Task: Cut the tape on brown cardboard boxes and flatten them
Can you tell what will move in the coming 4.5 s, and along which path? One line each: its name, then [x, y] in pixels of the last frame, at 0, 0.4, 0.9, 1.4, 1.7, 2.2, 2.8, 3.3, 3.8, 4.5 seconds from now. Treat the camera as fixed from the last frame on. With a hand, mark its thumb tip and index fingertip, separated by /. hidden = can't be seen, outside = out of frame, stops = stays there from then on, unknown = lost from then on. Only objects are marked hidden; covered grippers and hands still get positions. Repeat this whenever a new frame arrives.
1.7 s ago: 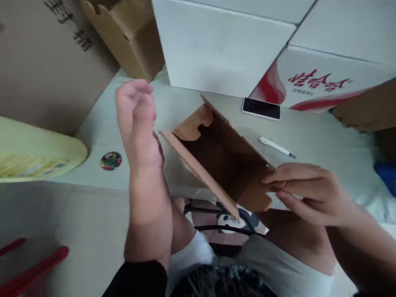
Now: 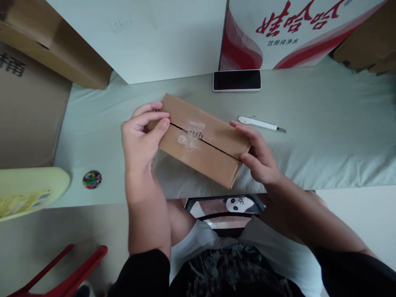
small brown cardboard box: [199, 142] [188, 135] [185, 90] [213, 93] [216, 118] [203, 123] [207, 124] [227, 138] stops
white utility knife: [260, 124] [260, 124] [260, 124] [260, 124] [260, 124] [260, 124] [271, 102] [318, 118] [311, 130] [303, 147]
left hand: [172, 118]/[166, 114] [147, 109]/[140, 110] [163, 110]/[166, 117] [171, 116]/[190, 139] [194, 128]/[189, 141] [196, 127]/[197, 112] [194, 128]/[202, 112] [213, 142]/[222, 118] [210, 142]/[217, 123] [213, 141]/[218, 124]
right hand: [238, 158]/[229, 139] [236, 136]/[222, 134] unknown

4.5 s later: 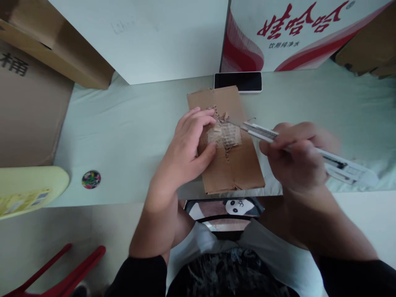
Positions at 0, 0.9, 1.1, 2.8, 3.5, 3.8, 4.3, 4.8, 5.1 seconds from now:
white utility knife: [303, 151] [275, 161] [278, 166] hidden [278, 144] [285, 148] [290, 152] [285, 150] [289, 152]
right hand: [283, 144]/[271, 148] [246, 154]/[259, 155] [249, 155]/[261, 159] unknown

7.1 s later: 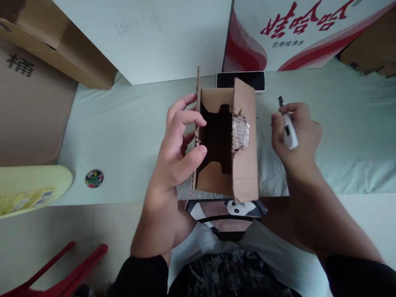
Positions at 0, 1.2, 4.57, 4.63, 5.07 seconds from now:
small brown cardboard box: [224, 140] [202, 138] [227, 110] stops
white utility knife: [288, 125] [259, 124] hidden hidden hidden
left hand: [209, 152]/[204, 126] [164, 127]/[160, 107] unknown
right hand: [269, 119]/[274, 114] [249, 129]/[248, 125] [262, 122]/[262, 106] [258, 122]/[266, 105] [259, 118]/[262, 108]

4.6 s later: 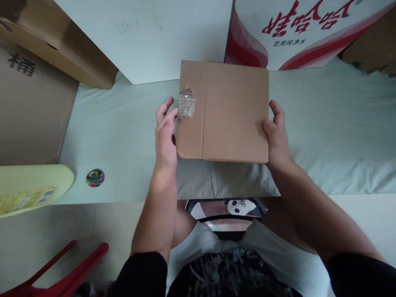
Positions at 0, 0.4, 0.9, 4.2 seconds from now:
small brown cardboard box: [225, 112] [228, 112] [229, 103] [207, 94]
left hand: [166, 121]/[186, 112] [215, 161]/[201, 110] [194, 123]/[184, 101] [135, 109]/[162, 117]
right hand: [259, 121]/[267, 104] [260, 117]/[263, 107] [268, 129]/[275, 101] [264, 120]/[260, 114]

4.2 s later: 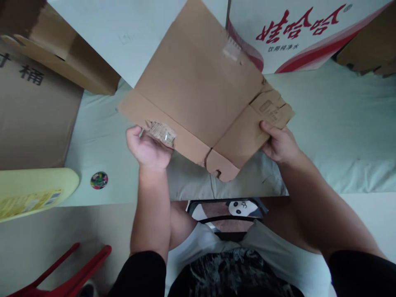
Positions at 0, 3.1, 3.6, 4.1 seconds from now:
small brown cardboard box: [204, 99] outside hidden hidden
stack of flattened brown cardboard: [370, 48] outside outside outside
left hand: [137, 115]/[163, 121] [199, 124]/[203, 130] [200, 124]/[205, 130] [197, 123]/[201, 130]
right hand: [259, 122]/[257, 116] [389, 71]/outside unknown

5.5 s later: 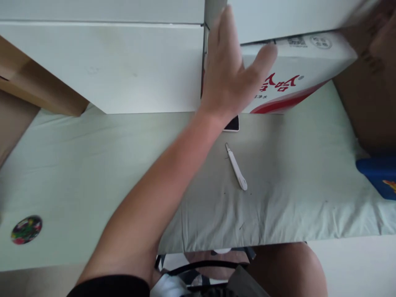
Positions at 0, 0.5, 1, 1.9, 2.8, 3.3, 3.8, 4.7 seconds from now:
small brown cardboard box: [37, 87] [37, 87] [37, 87] [37, 87] [79, 173] [153, 202] [170, 166] [164, 168]
plain white box: [288, 18] [291, 2] [291, 2] [291, 2] [291, 2] hidden hidden hidden
left hand: [250, 48]/[244, 18] [237, 64]/[243, 60] [159, 171]/[163, 167] outside outside [115, 182]/[76, 162] [91, 193]/[69, 177] [99, 184]/[93, 149]

